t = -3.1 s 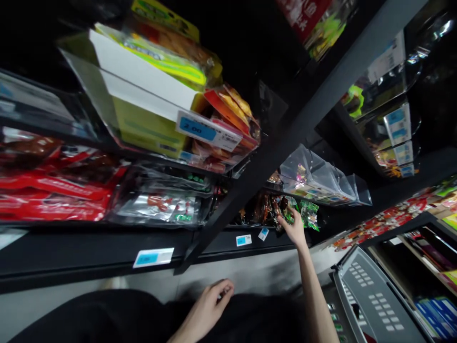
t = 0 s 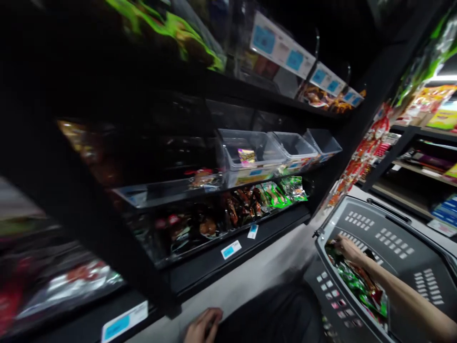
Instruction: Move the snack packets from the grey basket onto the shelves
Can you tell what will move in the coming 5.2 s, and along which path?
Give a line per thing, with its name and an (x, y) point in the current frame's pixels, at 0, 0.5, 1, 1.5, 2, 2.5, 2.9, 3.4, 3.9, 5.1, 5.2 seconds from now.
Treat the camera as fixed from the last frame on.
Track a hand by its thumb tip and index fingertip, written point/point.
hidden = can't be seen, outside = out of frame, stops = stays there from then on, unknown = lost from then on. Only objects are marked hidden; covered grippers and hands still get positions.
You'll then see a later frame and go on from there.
black packet of round brown snacks: hidden hidden hidden (209, 309) (216, 303) (218, 301) (223, 296) (203, 290) (209, 294) (218, 296) (219, 296)

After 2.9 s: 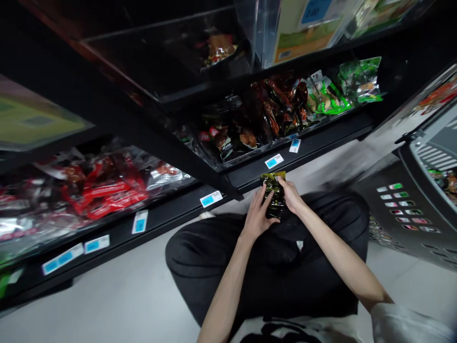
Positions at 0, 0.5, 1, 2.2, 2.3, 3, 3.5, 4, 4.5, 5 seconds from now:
black packet of round brown snacks: (273, 194) (257, 189) (263, 192) (270, 194) (271, 194) (268, 192) (268, 192) (261, 184) (254, 140) (237, 138)
left hand: (279, 215)/(274, 192) (258, 198)/(251, 190) (271, 207)/(263, 194) (276, 216)/(269, 199) (276, 216)/(270, 198) (272, 212)/(266, 200) (274, 211)/(269, 199) (264, 203)/(257, 191) (281, 217)/(281, 195) (276, 211)/(280, 201)
right hand: (277, 175)/(271, 182) (266, 187)/(271, 177) (266, 188)/(267, 182) (279, 177)/(279, 178) (279, 176)/(279, 177) (280, 177)/(277, 179) (280, 176)/(277, 174) (262, 195)/(261, 184) (257, 149)/(265, 149) unknown

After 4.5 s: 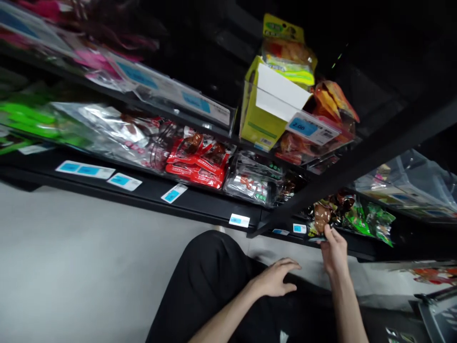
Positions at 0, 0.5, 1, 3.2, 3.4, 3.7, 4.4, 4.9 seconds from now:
black packet of round brown snacks: (322, 217) (312, 206) (302, 196) stops
green and silver snack packet: hidden hidden hidden (392, 331) (404, 334) (424, 338) outside outside
left hand: (296, 292)/(305, 268) (292, 280)/(299, 273) (280, 278)/(286, 276) unknown

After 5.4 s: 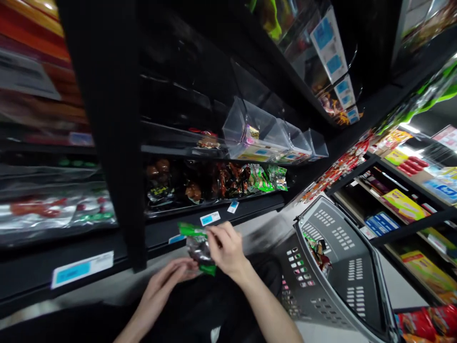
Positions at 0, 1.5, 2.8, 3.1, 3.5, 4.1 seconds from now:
green and silver snack packet: (199, 249) (200, 243) stops
left hand: (186, 266)/(193, 261) (192, 265)/(189, 261) (189, 263)/(188, 255) stops
right hand: (210, 237)/(204, 231) (208, 235)/(206, 238) (198, 240)/(198, 238) (199, 239)/(197, 239) (202, 237)/(198, 240) (203, 237)/(200, 240)

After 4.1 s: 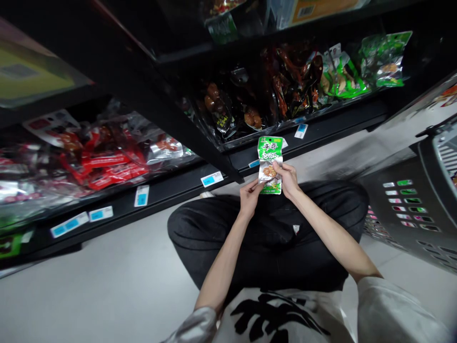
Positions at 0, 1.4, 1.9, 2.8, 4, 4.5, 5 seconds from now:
green and silver snack packet: (270, 165) (256, 176) (257, 176) (265, 169) (263, 171) (255, 179) (254, 177)
left hand: (265, 182)/(263, 176) (265, 182)/(258, 171) (259, 180)/(255, 172) (259, 179)/(255, 173) (261, 180)/(254, 173) (255, 178)/(252, 181) (260, 180)/(257, 173)
right hand: (272, 163)/(272, 166) (264, 169)/(261, 171) (265, 168)/(263, 170) (270, 165)/(269, 167) (268, 166)/(267, 170) (259, 174)/(259, 178) (276, 180)/(276, 175)

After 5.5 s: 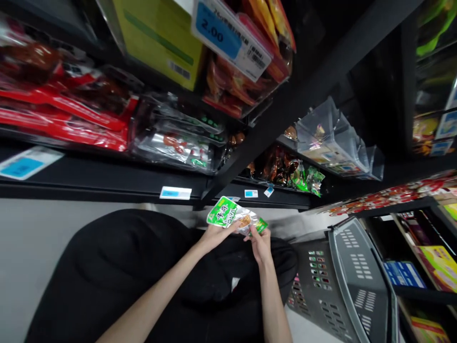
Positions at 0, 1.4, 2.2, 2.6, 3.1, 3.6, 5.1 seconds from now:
green and silver snack packet: (237, 218) (315, 184) stops
left hand: (240, 223)/(239, 217) (243, 236)/(244, 238) (239, 239)/(239, 239) (237, 243)/(237, 243) (234, 244)/(234, 245) (232, 244)/(233, 244) (247, 233)/(251, 233)
right hand: (251, 225)/(250, 223) (318, 194)/(317, 196) (300, 196)/(308, 196) (298, 249)/(294, 239) unknown

